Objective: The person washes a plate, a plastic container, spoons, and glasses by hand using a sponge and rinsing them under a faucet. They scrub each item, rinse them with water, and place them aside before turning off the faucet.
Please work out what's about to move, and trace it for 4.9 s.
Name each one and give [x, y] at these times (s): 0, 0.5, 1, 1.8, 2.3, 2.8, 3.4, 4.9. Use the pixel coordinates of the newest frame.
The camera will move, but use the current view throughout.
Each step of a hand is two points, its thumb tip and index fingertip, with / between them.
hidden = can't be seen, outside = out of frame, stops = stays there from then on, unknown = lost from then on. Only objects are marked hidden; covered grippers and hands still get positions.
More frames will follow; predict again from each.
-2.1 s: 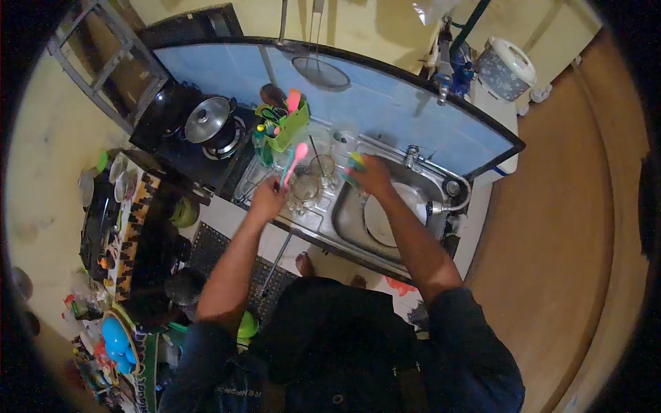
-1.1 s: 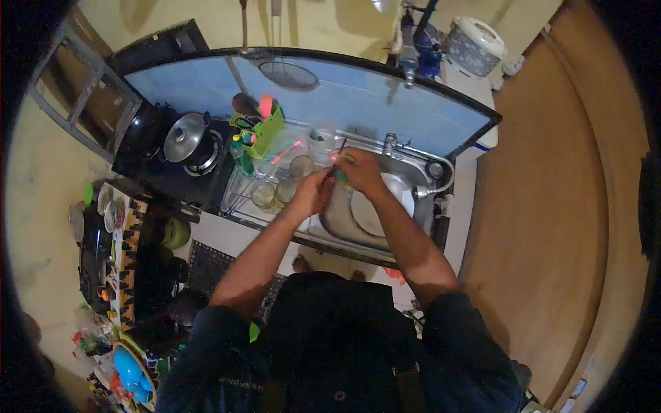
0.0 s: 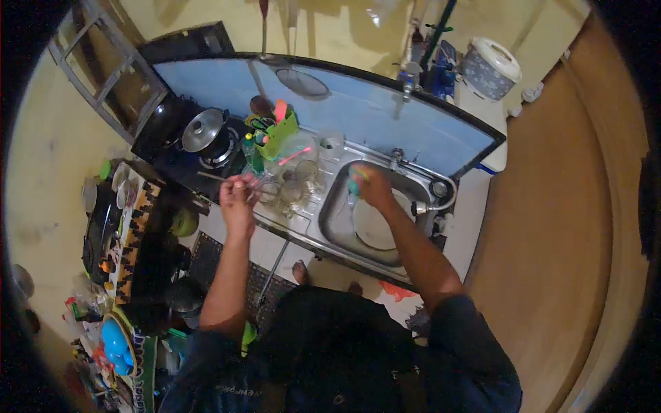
yellow and green sponge: [356, 182] [306, 133] [306, 149] stops
thin dark straw: [236, 184] [215, 219] [290, 213] [381, 153] hidden hidden hidden [383, 153]
left hand: [238, 178]/[239, 177] [212, 215]/[215, 211] [299, 209]/[304, 200] [383, 149]/[384, 147] [395, 183]/[392, 185] [395, 154]/[388, 149] [396, 149]/[397, 149] [384, 160]/[387, 158]
right hand: [355, 176]/[354, 168] [296, 130]/[299, 118] [392, 82]/[407, 71] [389, 126]/[380, 128] [388, 127]/[381, 127] [382, 131]/[378, 133] [386, 135]/[380, 138] [387, 126]/[381, 131]

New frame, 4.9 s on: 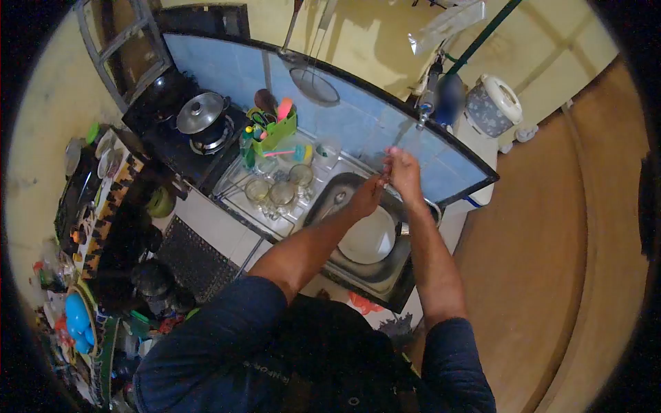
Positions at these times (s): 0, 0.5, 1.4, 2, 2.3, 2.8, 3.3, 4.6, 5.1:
thin dark straw: [385, 173] [388, 171] [393, 167] [329, 124] [301, 108] [263, 88] hidden hidden hidden
clear glass mug: [301, 177] [301, 177] [301, 177] [301, 177] [301, 177] [301, 177] [301, 176] [373, 194] [393, 170]
left hand: [383, 179]/[385, 178] [391, 176]/[390, 179] [391, 170]/[388, 169] [389, 172]/[390, 166] [314, 95]/[315, 92] [270, 85]/[270, 78] [268, 96]/[265, 75] [372, 207]/[366, 178] [397, 187]/[386, 156]
right hand: [393, 148]/[386, 152] [396, 150]/[389, 151] [402, 144]/[403, 148] [421, 108]/[427, 105] [417, 104]/[426, 97] [360, 211]/[373, 200] [300, 193]/[306, 198] [405, 123]/[421, 103] [396, 106]/[411, 112]

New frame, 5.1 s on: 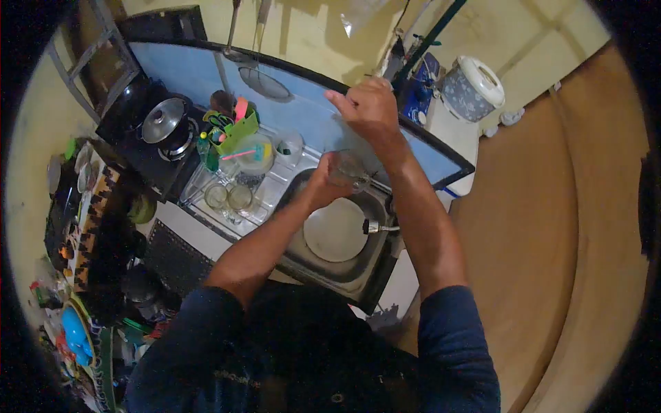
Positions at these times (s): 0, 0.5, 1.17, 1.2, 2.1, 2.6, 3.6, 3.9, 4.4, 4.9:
clear glass mug: [347, 168] [342, 176] [336, 191] [337, 192] [338, 195] [345, 194] [338, 195] [338, 196] [325, 213] [315, 228]
left hand: [353, 186]/[341, 153] [348, 194]/[337, 160] [340, 202]/[336, 173] [340, 202]/[336, 172] [324, 168]/[334, 176] [346, 178]/[343, 187] [349, 206]/[343, 171] [346, 208]/[345, 177] [341, 209]/[339, 180] [331, 222]/[338, 203]
right hand: [336, 99]/[354, 104] [330, 182]/[339, 177] [334, 166]/[328, 183] [336, 165]/[330, 182] [365, 185]/[349, 194] [353, 186]/[354, 192] [327, 177]/[332, 190] [324, 182]/[334, 197] [323, 178]/[327, 179] [325, 188]/[330, 197]

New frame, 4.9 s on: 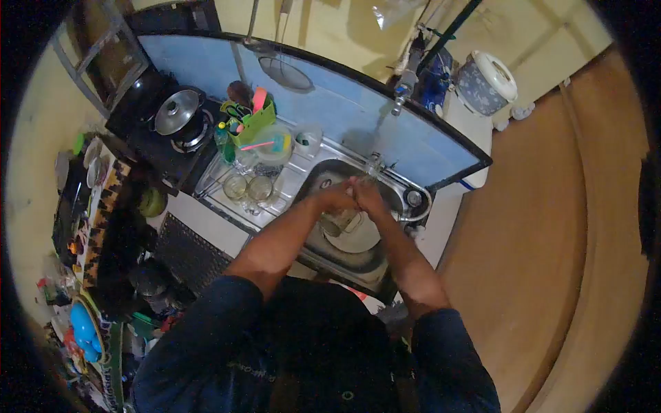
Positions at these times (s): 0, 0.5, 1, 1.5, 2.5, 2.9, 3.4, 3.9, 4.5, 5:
clear glass mug: [337, 218] [356, 201] [363, 181] [369, 183] [369, 178] [318, 215] [272, 232] [279, 180] [272, 180] [272, 180]
clear glass mug: [259, 188] [259, 188] [259, 188] [259, 188] [259, 188] [259, 188] [276, 187] [340, 214] [360, 194] [358, 198]
left hand: [352, 213]/[358, 193] [358, 177]/[366, 184] [363, 160]/[373, 161] [372, 194]/[361, 168] [371, 190]/[363, 160] [322, 225]/[311, 195] [280, 243]/[268, 214] [293, 190]/[277, 169] [321, 204]/[305, 194] [350, 210]/[336, 207]
right hand: [347, 179]/[350, 188] [354, 205]/[359, 182] [365, 164]/[359, 161] [425, 97]/[431, 82] [398, 86]/[407, 84] [292, 171]/[286, 154] [281, 197]/[287, 192] [367, 206]/[358, 218] [362, 199]/[373, 196] [389, 106]/[411, 74]

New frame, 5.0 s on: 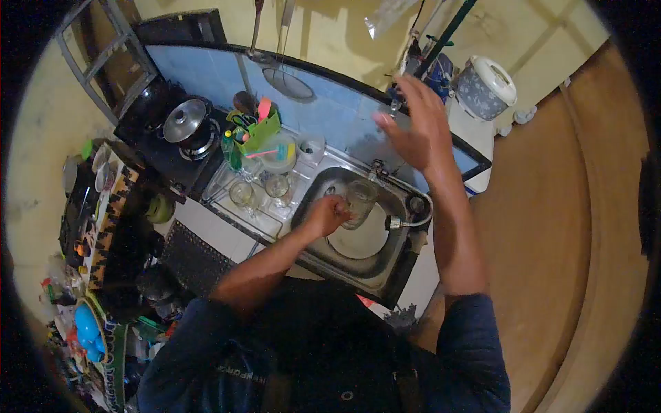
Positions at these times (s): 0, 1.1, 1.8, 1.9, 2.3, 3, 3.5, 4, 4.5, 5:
clear glass mug: [358, 202] [356, 190] [360, 197] [359, 199] [379, 205] [359, 189] [362, 193] [342, 195] [323, 197] [310, 245]
left hand: [351, 214]/[338, 211] [365, 200]/[361, 197] [366, 199]/[361, 190] [364, 190]/[355, 175] [379, 173]/[374, 172] [369, 201]/[364, 193] [364, 201]/[360, 196] [366, 200]/[362, 196] [344, 218]/[341, 216] [299, 248]/[297, 256]
right hand: [382, 111]/[402, 80] [351, 181]/[363, 171] [359, 182]/[351, 190] [372, 186]/[363, 196] [395, 191]/[377, 191] [354, 174]/[361, 177] [350, 180]/[352, 193] [370, 176]/[354, 185] [410, 113]/[427, 93] [386, 93]/[403, 96]

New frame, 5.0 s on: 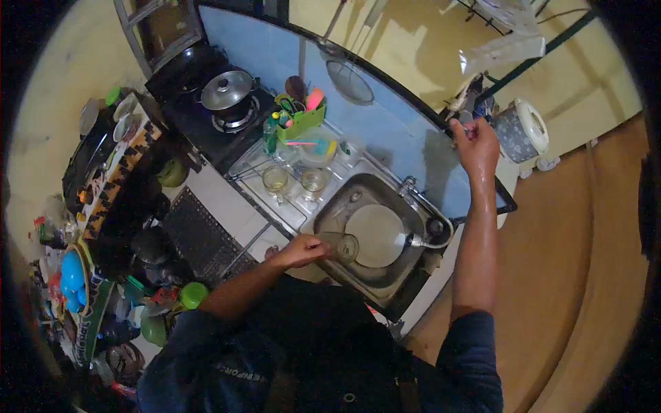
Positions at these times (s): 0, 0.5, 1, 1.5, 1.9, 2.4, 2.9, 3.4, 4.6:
clear glass mug: [340, 247] [234, 214] [260, 177] [282, 179] stops
clear glass mug: [275, 180] [275, 180] [310, 226] [392, 240] [373, 220] [381, 214] [409, 190] [394, 202] [396, 215]
left hand: [326, 247]/[321, 254] [217, 221]/[223, 234] [246, 183]/[249, 196] [271, 188]/[275, 193] [366, 238]/[365, 238] [372, 222]/[376, 232] [401, 203]/[403, 210] [394, 208]/[390, 214] [401, 199]/[393, 195]
right hand: [454, 123]/[467, 129] [271, 204]/[282, 192] [321, 240]/[325, 244] [396, 253]/[390, 259] [366, 239]/[366, 234] [469, 138]/[486, 133] [448, 125]/[461, 119] [390, 189]/[389, 199] [414, 213]/[403, 215]

